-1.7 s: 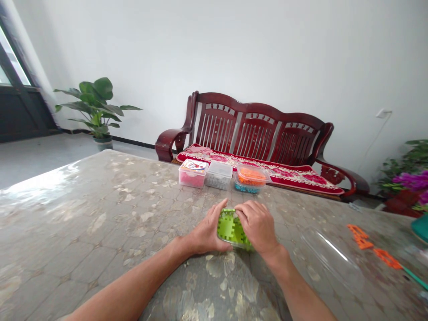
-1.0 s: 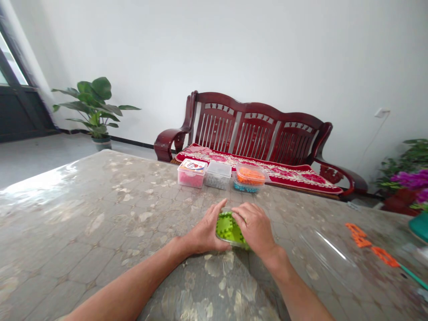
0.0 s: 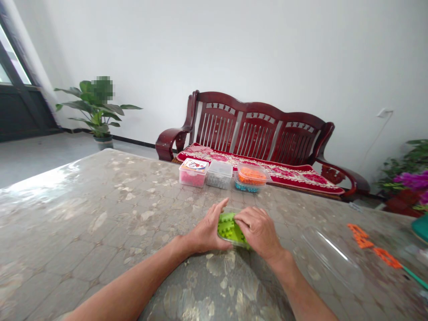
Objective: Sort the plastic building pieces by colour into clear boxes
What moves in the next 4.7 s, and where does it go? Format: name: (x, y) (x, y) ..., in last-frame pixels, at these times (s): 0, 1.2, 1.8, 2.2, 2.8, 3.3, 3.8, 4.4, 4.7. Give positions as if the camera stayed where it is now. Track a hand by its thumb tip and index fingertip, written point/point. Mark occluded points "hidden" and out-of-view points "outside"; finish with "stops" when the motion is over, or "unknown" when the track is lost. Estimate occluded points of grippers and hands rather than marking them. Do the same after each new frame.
clear plastic lid: (332, 257) (332, 257) (332, 257) (332, 257) (332, 257) (321, 251) (309, 236) (259, 234) (251, 228)
left hand: (229, 247)/(228, 199) (229, 245)/(230, 202) (228, 245)/(232, 207) (227, 244)/(231, 203) (227, 245)/(233, 215) (226, 243)/(234, 216) (227, 243)/(231, 203) (231, 229)/(229, 203) (226, 224)/(229, 204)
right hand: (238, 219)/(235, 222) (236, 215)/(232, 211) (235, 220)/(230, 222) (273, 207)/(266, 203) (318, 268)/(318, 243) (314, 260)/(318, 236) (304, 237)/(295, 222) (243, 255)/(242, 226) (251, 225)/(250, 209)

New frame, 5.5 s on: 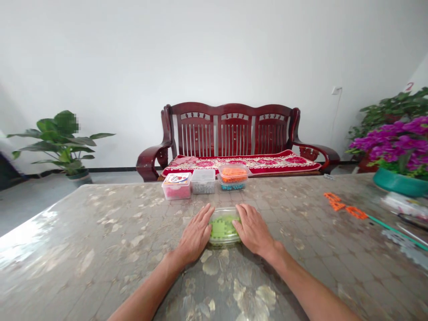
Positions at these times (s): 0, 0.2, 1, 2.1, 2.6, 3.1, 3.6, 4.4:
clear box of green pieces: (225, 229) (226, 232) (237, 238) (228, 235) (223, 233) (279, 200) (283, 197) (285, 195)
clear plastic lid: (225, 222) (226, 224) (235, 229) (229, 225) (225, 223) (281, 195) (285, 192) (285, 191)
left hand: (208, 225)/(214, 209) (209, 225)/(214, 209) (227, 221)/(228, 209) (227, 219)/(228, 207) (195, 211)/(197, 201) (205, 216)/(208, 209) (206, 216)/(209, 211) (210, 217)/(213, 220)
right hand: (234, 221)/(234, 208) (232, 223)/(233, 205) (234, 243)/(235, 207) (226, 240)/(230, 207) (238, 244)/(233, 206) (284, 199)/(288, 194) (285, 203)/(282, 201) (266, 216)/(259, 215)

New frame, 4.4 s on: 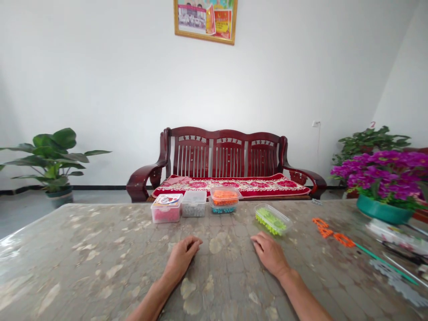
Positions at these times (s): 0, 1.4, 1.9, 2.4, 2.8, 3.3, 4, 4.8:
clear box of orange pieces: (225, 196) hidden hidden (273, 264) (311, 262) (313, 250) stops

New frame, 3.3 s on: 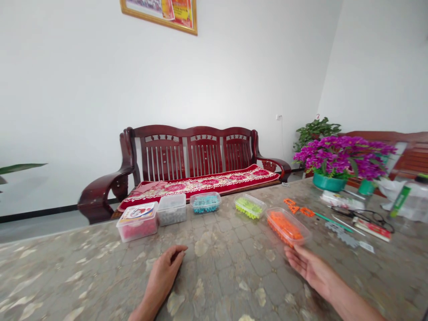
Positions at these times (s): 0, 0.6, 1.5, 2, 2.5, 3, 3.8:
clear box of blue pieces: (205, 203) (205, 203) (203, 203) (223, 199) stops
clear box of grey pieces: (172, 210) (172, 210) (172, 210) (172, 210) (172, 210) (171, 210) (197, 204)
left hand: (182, 253)/(186, 252) (183, 253)/(187, 251) (182, 253)/(186, 253) (182, 253)/(186, 252) (179, 250)/(184, 249) (168, 247)/(172, 246) (169, 249)/(174, 247)
right hand: (290, 248)/(292, 247) (246, 210)/(242, 205) (214, 206)/(212, 206) (234, 199)/(231, 200) (212, 205)/(207, 200) (181, 206)/(179, 206) (208, 202)/(206, 203)

